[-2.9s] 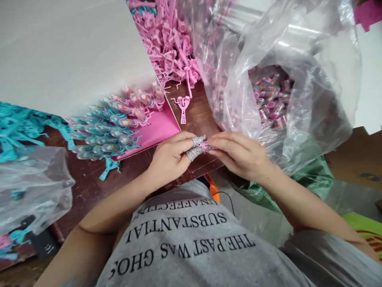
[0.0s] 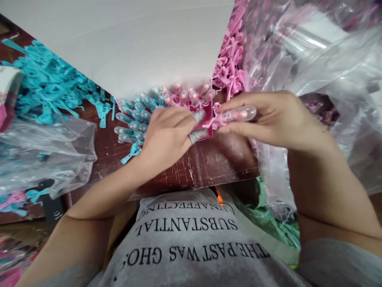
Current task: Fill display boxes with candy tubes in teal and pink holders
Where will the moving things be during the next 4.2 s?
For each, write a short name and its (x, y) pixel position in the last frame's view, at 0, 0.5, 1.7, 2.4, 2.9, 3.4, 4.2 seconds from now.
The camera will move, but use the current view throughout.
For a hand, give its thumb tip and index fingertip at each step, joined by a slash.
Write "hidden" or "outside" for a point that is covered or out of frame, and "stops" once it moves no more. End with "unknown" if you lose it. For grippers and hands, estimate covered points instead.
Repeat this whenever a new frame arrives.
pink plastic holder: (220, 120) (202, 120) hidden (212, 112) stops
clear candy tube: (240, 114) (207, 114) (212, 103) (218, 107) stops
pink plastic holder: (223, 112) (223, 112) (223, 112) (223, 112) (226, 119) (228, 133) (234, 166)
clear candy tube: hidden hidden hidden hidden hidden (269, 162) (245, 169)
left hand: (192, 126)/(194, 130) (176, 116)/(183, 121) (183, 110)/(186, 118) (239, 133)/(251, 123) (230, 131)/(235, 122) unknown
right hand: (222, 128)/(215, 112) (201, 120)/(212, 117) (210, 106)/(203, 97) (322, 101)/(313, 88) (307, 134)/(305, 131) (264, 166)/(261, 154) (241, 177)/(236, 167)

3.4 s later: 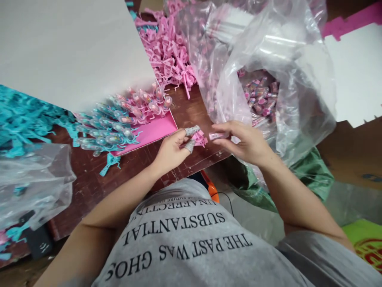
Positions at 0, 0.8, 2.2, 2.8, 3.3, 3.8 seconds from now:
pink plastic holder: (189, 123) (194, 149) (168, 145) (157, 153) (146, 170) (131, 122)
clear candy tube: (217, 136) (201, 148) (173, 133) (170, 144) (170, 164) (153, 114)
clear candy tube: hidden hidden (197, 141) (173, 154) hidden hidden
right hand: (215, 141)/(209, 131) (198, 155)/(195, 148) (200, 142)/(196, 126) (168, 146)/(178, 160) (156, 169)/(138, 167) (130, 130)/(134, 121)

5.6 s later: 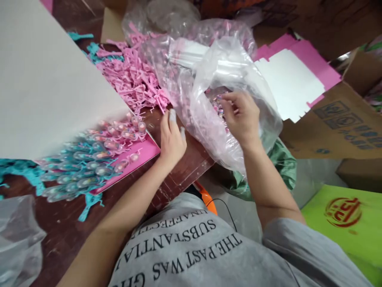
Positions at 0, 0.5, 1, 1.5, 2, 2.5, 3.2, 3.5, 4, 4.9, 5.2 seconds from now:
pink plastic holder: hidden hidden hidden (188, 154) (192, 160) (179, 159) (164, 180) (167, 198) (140, 204) (183, 215) (178, 198)
clear candy tube: hidden hidden hidden (195, 148) (199, 158) (183, 148) (175, 169) (181, 192) (148, 190) (200, 213) (192, 193)
clear candy tube: hidden hidden hidden hidden hidden hidden (182, 182) (181, 197) (162, 204) (201, 217) (193, 196)
left hand: (177, 130)/(174, 114) (185, 148)/(184, 143) (167, 135)/(169, 122) (187, 157)/(189, 154) (182, 162)/(190, 161) (189, 165)/(184, 160) (178, 188)/(175, 183) (167, 199)/(165, 200) (154, 221)/(149, 197) (87, 159)/(97, 158) (132, 173)/(136, 160)
right hand: (218, 105)/(213, 100) (233, 117)/(233, 106) unknown

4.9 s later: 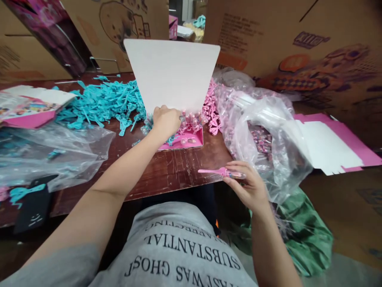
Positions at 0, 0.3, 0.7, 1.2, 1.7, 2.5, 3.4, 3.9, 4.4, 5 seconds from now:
pink plastic holder: (221, 172) (219, 164) (208, 144) (186, 139) hidden hidden hidden hidden hidden hidden
clear candy tube: (236, 174) (232, 163) (218, 144) (188, 138) hidden hidden hidden hidden hidden hidden
clear candy tube: (236, 177) (232, 166) (218, 145) hidden hidden hidden hidden hidden hidden hidden
left hand: (176, 118)/(177, 122) (191, 139)/(196, 134) (179, 125)/(184, 125) (184, 122)/(189, 125) (138, 125)/(139, 114) (171, 141)/(139, 120) (163, 141)/(136, 123) (222, 138)/(223, 135) (228, 151)/(227, 153) (216, 160)/(220, 145)
right hand: (226, 176)/(227, 168) (221, 167)/(221, 162) (208, 146)/(209, 142) (184, 138)/(190, 137) (180, 139)/(186, 136) (164, 137)/(168, 122) (197, 130)/(200, 113) (256, 142)/(255, 139) unknown

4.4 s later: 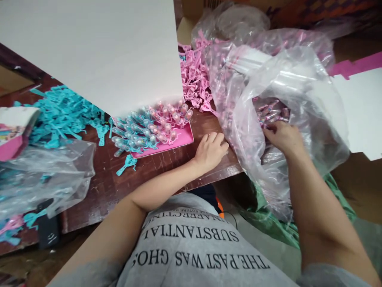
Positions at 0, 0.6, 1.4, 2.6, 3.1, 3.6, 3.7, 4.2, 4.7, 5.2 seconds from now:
pink plastic holder: hidden (205, 155) (204, 166) (202, 159) (198, 162) (195, 162) (196, 169) (196, 128) (184, 130) hidden
clear candy tube: hidden (218, 158) (211, 163) (203, 148) (206, 154) (201, 153) (201, 156) (207, 127) (185, 125) hidden
clear candy tube: hidden hidden hidden (267, 135) (209, 167) (207, 166) (207, 169) (208, 129) hidden hidden
left hand: (223, 146)/(223, 147) (206, 163)/(212, 142) (200, 163)/(207, 159) (204, 162)/(205, 156) (206, 169)/(205, 161) (199, 169)/(201, 162) (200, 172)/(201, 173) (171, 140)/(174, 140) (166, 140)/(170, 137) (170, 130)/(176, 134)

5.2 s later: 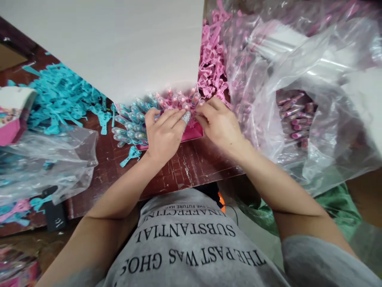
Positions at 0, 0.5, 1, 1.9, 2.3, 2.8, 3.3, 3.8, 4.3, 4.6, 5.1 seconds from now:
pink plastic holder: hidden hidden hidden (213, 152) (217, 164) (211, 160) (212, 153) (208, 156) (200, 159) (200, 154) (194, 132)
clear candy tube: hidden hidden hidden (302, 147) (231, 165) (223, 161) (218, 141) (213, 144) (212, 154) (214, 149) (196, 128)
clear candy tube: hidden hidden hidden hidden hidden hidden hidden (226, 159) (213, 163) (214, 153) (199, 120)
left hand: (180, 123)/(185, 128) (228, 120)/(233, 107) (221, 109)/(223, 101) (205, 155)/(213, 151) (213, 169)/(217, 169) (204, 161)/(212, 161) (217, 164)/(217, 151) (215, 163)/(213, 159) (202, 163)/(201, 161) (196, 167)/(189, 145) (174, 164)/(175, 157)
right hand: (196, 114)/(192, 114) (308, 104)/(316, 93) (299, 135)/(300, 122) (288, 150)/(289, 140) (226, 171)/(222, 163) (221, 168)/(220, 162) (280, 133)/(276, 126) (227, 166)/(225, 154) (211, 163)/(213, 163) (205, 159)/(203, 153) (198, 135)/(202, 131)

